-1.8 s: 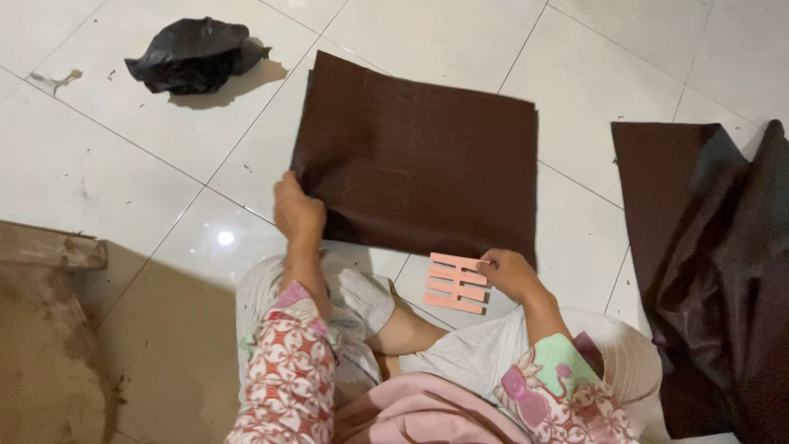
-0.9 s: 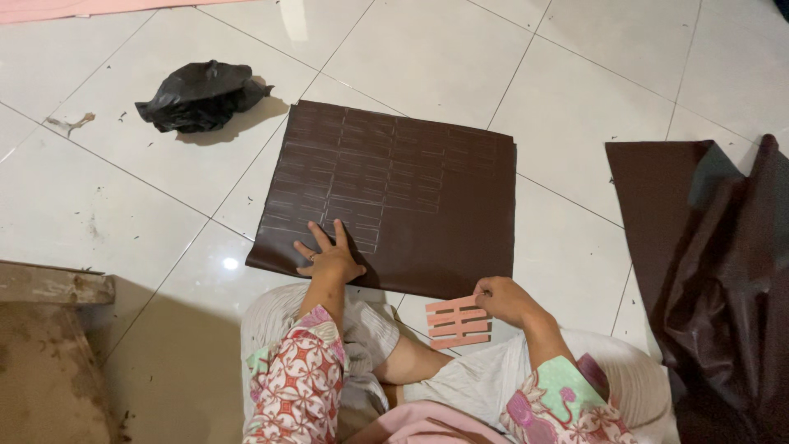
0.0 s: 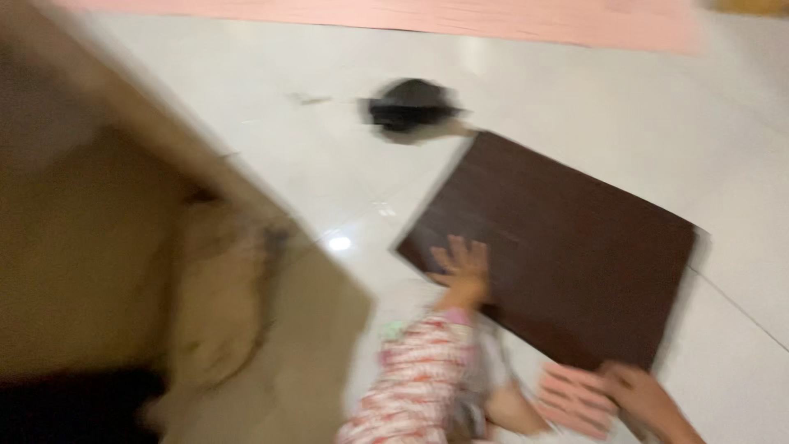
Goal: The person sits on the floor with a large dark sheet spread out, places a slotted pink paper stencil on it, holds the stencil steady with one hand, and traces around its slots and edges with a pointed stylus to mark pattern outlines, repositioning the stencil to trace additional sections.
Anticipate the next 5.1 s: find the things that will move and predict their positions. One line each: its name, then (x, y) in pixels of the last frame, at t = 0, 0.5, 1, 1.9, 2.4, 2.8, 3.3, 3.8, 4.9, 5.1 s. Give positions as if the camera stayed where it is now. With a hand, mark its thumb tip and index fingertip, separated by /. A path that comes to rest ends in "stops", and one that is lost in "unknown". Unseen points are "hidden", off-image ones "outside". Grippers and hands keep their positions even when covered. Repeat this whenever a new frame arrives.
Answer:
dark brown sheet with traced outlines: (555, 253) (555, 253) (555, 253) (555, 253) (555, 253) (555, 253) (538, 248) (518, 273) (505, 264) (505, 264)
slotted pink paper stencil: (576, 400) hidden hidden hidden (552, 371) (565, 380) (588, 353) (608, 333) (594, 311) (594, 310)
thin pointed stylus: hidden hidden hidden hidden hidden hidden hidden hidden (633, 309) (654, 314)
left hand: (507, 297)/(484, 232) (474, 319)/(468, 235) (477, 322)/(470, 238) (474, 314)/(466, 237) (477, 285)/(467, 230) (517, 320)/(540, 303) (519, 342)/(532, 334) (508, 357)/(507, 351) (575, 329)/(594, 304) (586, 342)/(602, 309)
right hand: (594, 369)/(594, 367) (476, 326)/(454, 289) (470, 318)/(433, 263) (466, 317)/(431, 256) (511, 328)/(510, 294) (589, 358)/(587, 366) (628, 341)/(622, 344) (648, 328)/(660, 312) (612, 318)/(625, 298) (627, 319)/(643, 304)

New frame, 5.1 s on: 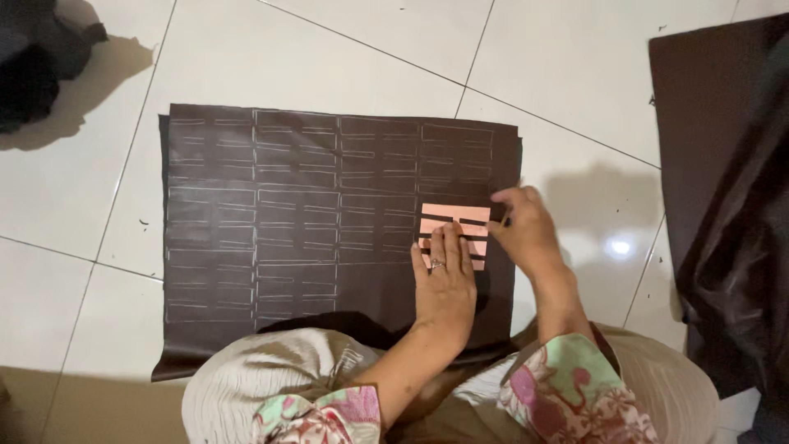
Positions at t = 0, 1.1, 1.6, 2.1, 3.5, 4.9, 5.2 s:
left hand: (459, 284)/(459, 235) (463, 300)/(464, 239) (461, 300)/(463, 237) (461, 299)/(463, 237) (456, 297)/(461, 237) (454, 281)/(468, 233) (519, 333)/(489, 335)

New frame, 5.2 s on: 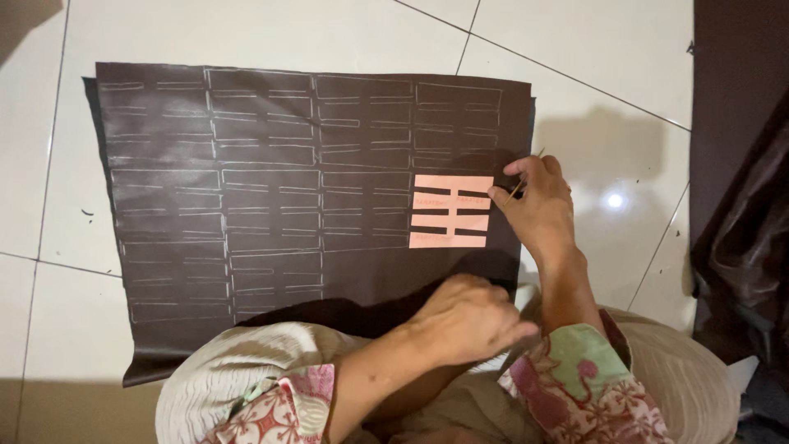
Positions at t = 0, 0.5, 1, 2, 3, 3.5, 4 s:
thin pointed stylus: (524, 176) (525, 177) (525, 178) (525, 177) (525, 178) (528, 178) (498, 161)
left hand: (528, 332)/(494, 331) (458, 301)/(475, 258) (444, 301)/(464, 242) (440, 302)/(464, 243) (475, 274)/(466, 203) (474, 268)/(462, 198) (472, 264)/(462, 195)
right hand: (492, 193)/(512, 172) (494, 194)/(512, 174) (494, 194)/(512, 175) (492, 194)/(512, 176) (492, 192)/(512, 174) (501, 187)/(512, 172) (485, 151)/(469, 136)

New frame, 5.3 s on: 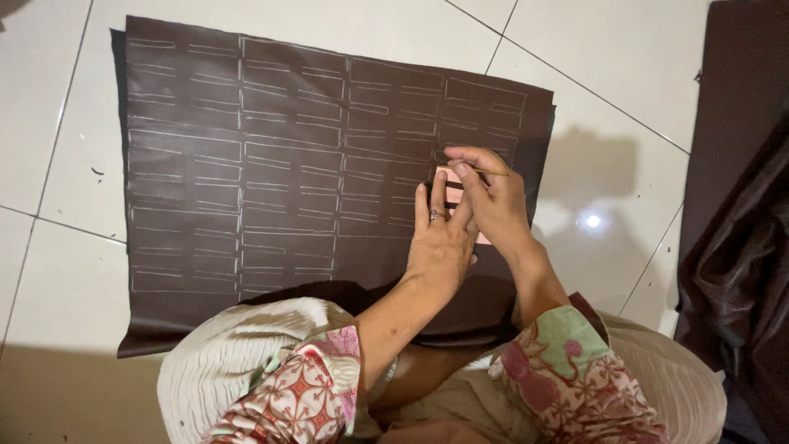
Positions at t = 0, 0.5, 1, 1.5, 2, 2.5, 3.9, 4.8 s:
slotted pink paper stencil: (461, 203) (454, 199) (463, 205) (468, 206) (469, 207) (466, 206) (445, 192) (467, 207)
thin pointed stylus: (475, 170) (470, 181) (490, 172) (519, 170) (539, 170) (503, 165) (470, 177) (525, 151)
left hand: (471, 258)/(479, 196) (470, 249)/(469, 194) (473, 253)/(483, 192) (474, 252)/(482, 192) (474, 252)/(482, 192) (475, 257)/(479, 192) (472, 256)/(463, 206) (475, 259)/(480, 193)
right hand: (458, 167)/(450, 154) (451, 173)/(435, 162) (476, 166)/(460, 157) (503, 167)/(489, 158) (528, 167)/(515, 160) (489, 155)/(481, 146) (453, 170)/(441, 163) (517, 134)/(509, 123)

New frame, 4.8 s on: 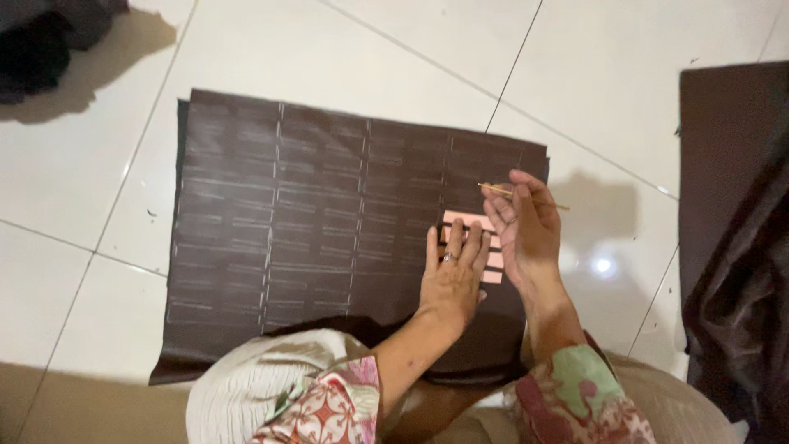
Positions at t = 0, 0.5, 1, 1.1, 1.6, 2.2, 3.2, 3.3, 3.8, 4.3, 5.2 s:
slotted pink paper stencil: (473, 247) (475, 245) (473, 246) (464, 238) (461, 237) (457, 234) (455, 229) (454, 230) (455, 229) (459, 229) (473, 245)
thin pointed stylus: (523, 196) (547, 204) (496, 206) (482, 210) (480, 212) (474, 213) (473, 215) (473, 216) (472, 215) (479, 210) (516, 210)
left hand: (482, 295)/(485, 234) (482, 278)/(485, 230) (480, 288)/(483, 233) (481, 288)/(479, 240) (481, 287)/(477, 238) (482, 282)/(477, 228) stops
right hand: (515, 182)/(508, 172) (534, 191)/(527, 186) (478, 202)/(471, 192) (465, 206)/(458, 197) (461, 207)/(452, 200) (460, 207)/(449, 202) (458, 209)/(447, 206) (458, 208)/(447, 205) (458, 207)/(448, 203) (467, 205)/(456, 202) (503, 205)/(494, 202)

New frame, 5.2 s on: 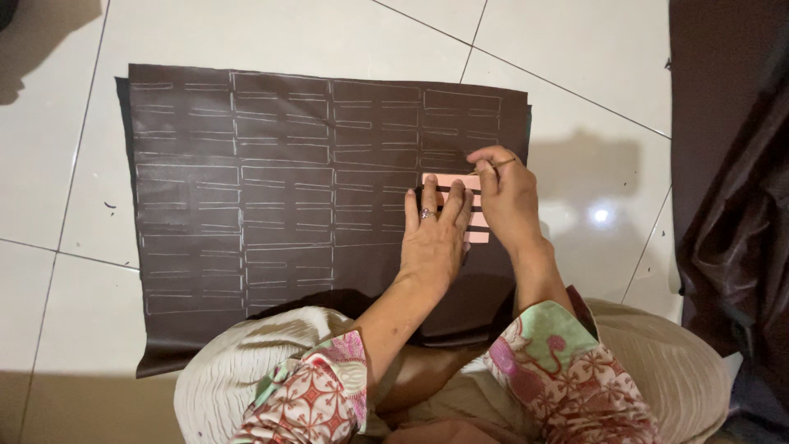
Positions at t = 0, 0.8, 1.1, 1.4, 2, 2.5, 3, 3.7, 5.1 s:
thin pointed stylus: (496, 165) (520, 167) (530, 167) (563, 162) (500, 164) (508, 159) (512, 160) hidden hidden
left hand: (463, 242)/(466, 190) (464, 241)/(467, 189) (464, 243)/(467, 190) (464, 244)/(467, 190) (468, 248)/(467, 190) (472, 249)/(469, 190) (476, 249)/(473, 188) (453, 248)/(460, 175) (132, 245)/(96, 199)
right hand: (482, 161)/(472, 160) (511, 162)/(499, 161) (521, 159)/(511, 156) (559, 143)/(534, 141) (478, 166)/(486, 145) (481, 166)/(487, 143) (484, 165)/(489, 144) (443, 243)/(465, 178) (445, 241)/(454, 224)

